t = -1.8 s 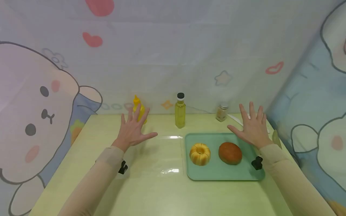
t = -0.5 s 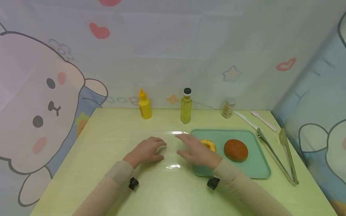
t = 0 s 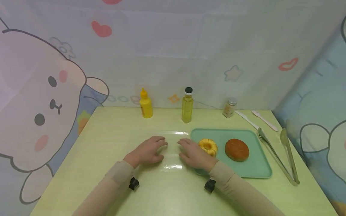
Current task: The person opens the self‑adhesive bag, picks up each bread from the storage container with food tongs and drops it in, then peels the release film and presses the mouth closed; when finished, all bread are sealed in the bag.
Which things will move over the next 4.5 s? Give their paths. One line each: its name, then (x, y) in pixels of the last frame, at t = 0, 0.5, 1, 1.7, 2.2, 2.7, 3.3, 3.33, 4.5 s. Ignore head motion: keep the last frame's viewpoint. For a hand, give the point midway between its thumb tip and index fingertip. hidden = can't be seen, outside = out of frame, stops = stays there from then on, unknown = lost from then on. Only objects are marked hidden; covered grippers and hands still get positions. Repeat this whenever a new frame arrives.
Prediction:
left hand: (164, 148) (170, 146) (170, 150) (168, 144) (169, 142) (168, 139) stops
right hand: (177, 146) (182, 148) (183, 150) (181, 150) (179, 149) (176, 151) (182, 143) (183, 142) (257, 141)

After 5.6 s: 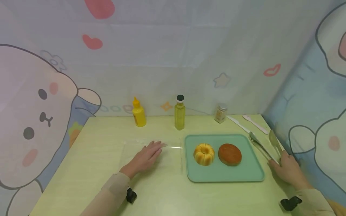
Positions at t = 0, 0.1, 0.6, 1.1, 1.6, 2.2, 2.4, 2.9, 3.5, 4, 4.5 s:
metal food tongs: (272, 152) (272, 152) (273, 145) (264, 151) (255, 161) (251, 162) (251, 161) (252, 158) (237, 150) (214, 149) (203, 152)
round brown bun: (230, 154) (230, 154) (230, 154) (230, 154) (230, 154) (230, 154) (230, 154) (231, 150) (215, 141) (193, 144) (182, 150)
right hand: (268, 153) (268, 152) (272, 148) (263, 152) (254, 160) (251, 161) (251, 161) (253, 159) (238, 150) (218, 148) (206, 150)

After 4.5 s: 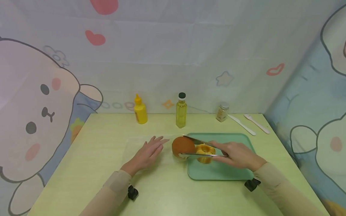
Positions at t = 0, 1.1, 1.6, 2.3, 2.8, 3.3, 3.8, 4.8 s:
metal food tongs: (204, 149) (187, 150) (182, 150) (175, 151) (171, 151) (168, 151) (168, 150) (176, 150)
round brown bun: (183, 148) (172, 150) (165, 151) (160, 151) (156, 151) (151, 151) (147, 151) hidden
right hand: (207, 149) (193, 147) (185, 147) (179, 148) (175, 149) (170, 149) (172, 153) (179, 150)

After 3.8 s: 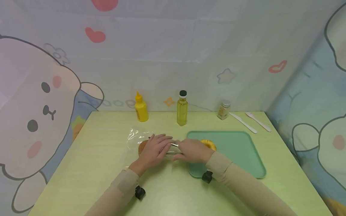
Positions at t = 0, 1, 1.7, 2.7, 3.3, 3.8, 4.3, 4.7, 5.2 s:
metal food tongs: (169, 148) (177, 149) (193, 147) (225, 149) (229, 154) (228, 151) (216, 144) (215, 141) (210, 147)
round brown bun: (148, 149) hidden (154, 153) stops
yellow fluted ring bread: (207, 148) (207, 148) (207, 148) (207, 148) (207, 150) (205, 146) (193, 138) (190, 135) (185, 144)
left hand: (171, 141) (164, 139) (164, 138) (162, 140) (163, 141) (163, 140) (164, 139) stops
right hand: (173, 151) (180, 149) (196, 145) (229, 149) (232, 154) (230, 151) (220, 145) (219, 143) (213, 146)

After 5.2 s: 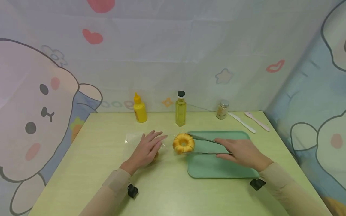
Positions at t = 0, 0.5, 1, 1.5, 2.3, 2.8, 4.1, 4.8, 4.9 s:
metal food tongs: (208, 147) (201, 147) (195, 147) (189, 149) (193, 150) (207, 148) (266, 143) (273, 151) (273, 151)
yellow fluted ring bread: (183, 145) (178, 147) (174, 148) (169, 149) (168, 152) stops
left hand: (164, 138) (165, 140) (166, 140) (169, 141) (169, 141) (168, 140) (169, 139) (175, 133) (176, 133)
right hand: (212, 147) (204, 145) (198, 145) (192, 147) (196, 148) (211, 147) (266, 146) (271, 154) (271, 154)

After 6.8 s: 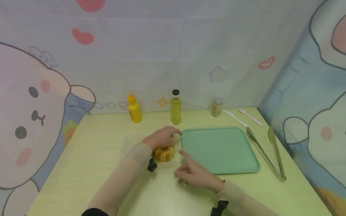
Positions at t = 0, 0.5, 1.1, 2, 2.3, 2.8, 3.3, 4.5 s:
clear self-adhesive plastic bag: (152, 152) (152, 152) (153, 153) (164, 156) (165, 154) (166, 149) (164, 145) (166, 141)
round brown bun: (143, 152) (142, 150) (149, 154) (161, 165) (163, 164) (166, 161) (164, 154) (169, 154)
yellow fluted ring bread: (165, 152) (165, 152) (165, 151) (169, 142) (168, 140) (166, 140) (165, 138) (164, 139)
left hand: (176, 134) (174, 138) (169, 133) (157, 127) (153, 129) (148, 127) (146, 124) (145, 121)
right hand: (176, 157) (171, 159) (171, 154) (184, 138) (185, 136) (183, 132) (182, 127) (184, 120)

